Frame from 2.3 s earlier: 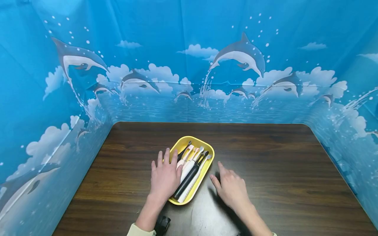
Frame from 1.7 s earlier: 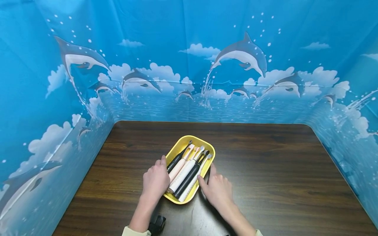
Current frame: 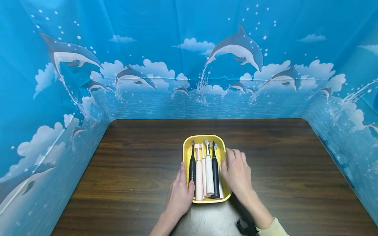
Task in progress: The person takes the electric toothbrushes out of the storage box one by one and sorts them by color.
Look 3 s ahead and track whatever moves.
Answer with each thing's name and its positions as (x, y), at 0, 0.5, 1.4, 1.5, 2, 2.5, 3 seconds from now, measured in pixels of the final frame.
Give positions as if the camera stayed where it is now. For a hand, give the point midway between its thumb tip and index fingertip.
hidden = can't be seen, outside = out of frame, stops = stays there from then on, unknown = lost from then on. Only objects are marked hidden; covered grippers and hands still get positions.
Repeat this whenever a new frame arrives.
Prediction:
white electric toothbrush: (209, 168) (208, 171) (207, 170) (208, 168) (218, 157) (249, 137) (246, 137)
right hand: (219, 155) (203, 156) (200, 158) (200, 160) (211, 150) (243, 132) (240, 132)

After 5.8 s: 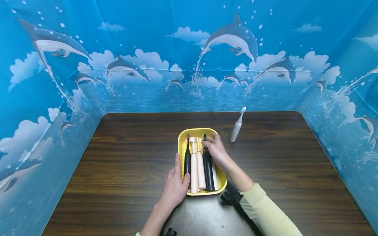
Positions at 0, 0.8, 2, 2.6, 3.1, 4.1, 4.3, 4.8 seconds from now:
black electric toothbrush: (208, 163) (205, 162) (241, 135) (266, 133) (279, 131) (277, 128) stops
right hand: (203, 137) (197, 154) (234, 133) (263, 129) (276, 126) (275, 126) (277, 125) (286, 125)

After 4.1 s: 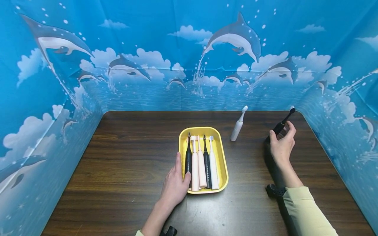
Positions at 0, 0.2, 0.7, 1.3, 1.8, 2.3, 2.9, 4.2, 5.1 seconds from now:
black electric toothbrush: (207, 163) (207, 163) (207, 163) (207, 163) (207, 163) (207, 163) (206, 162) (209, 161) (244, 138)
right hand: (276, 125) (279, 124) (288, 125) (221, 140) (203, 140) (198, 140) (200, 139) (201, 157) (237, 134)

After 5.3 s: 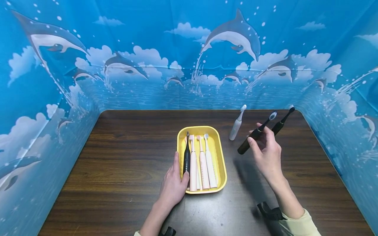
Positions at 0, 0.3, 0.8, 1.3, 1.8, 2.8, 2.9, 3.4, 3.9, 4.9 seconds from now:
black electric toothbrush: (255, 135) (269, 133) (283, 134) stops
right hand: (250, 131) (265, 129) (279, 130) (279, 130) (280, 129) (240, 124) (226, 126) (200, 139) (198, 140) (193, 155)

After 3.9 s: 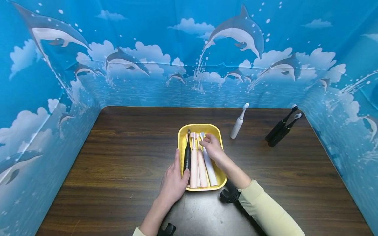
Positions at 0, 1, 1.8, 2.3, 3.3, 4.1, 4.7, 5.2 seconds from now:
white electric toothbrush: (208, 161) (205, 160) (213, 154) (237, 134) (246, 130) (243, 128) stops
right hand: (199, 138) (195, 153) (206, 152) (230, 132) (241, 127) (240, 125) (242, 125) (213, 133)

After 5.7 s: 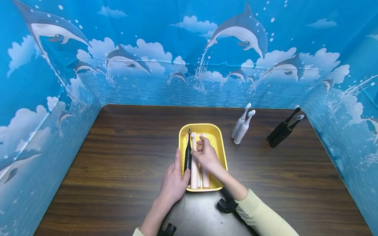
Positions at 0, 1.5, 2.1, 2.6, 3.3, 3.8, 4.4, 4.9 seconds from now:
pale pink electric toothbrush: (194, 161) (202, 157) (223, 145) (252, 139) (269, 149) (269, 157) stops
right hand: (192, 143) (196, 156) (217, 144) (244, 139) (264, 149) (264, 157) stops

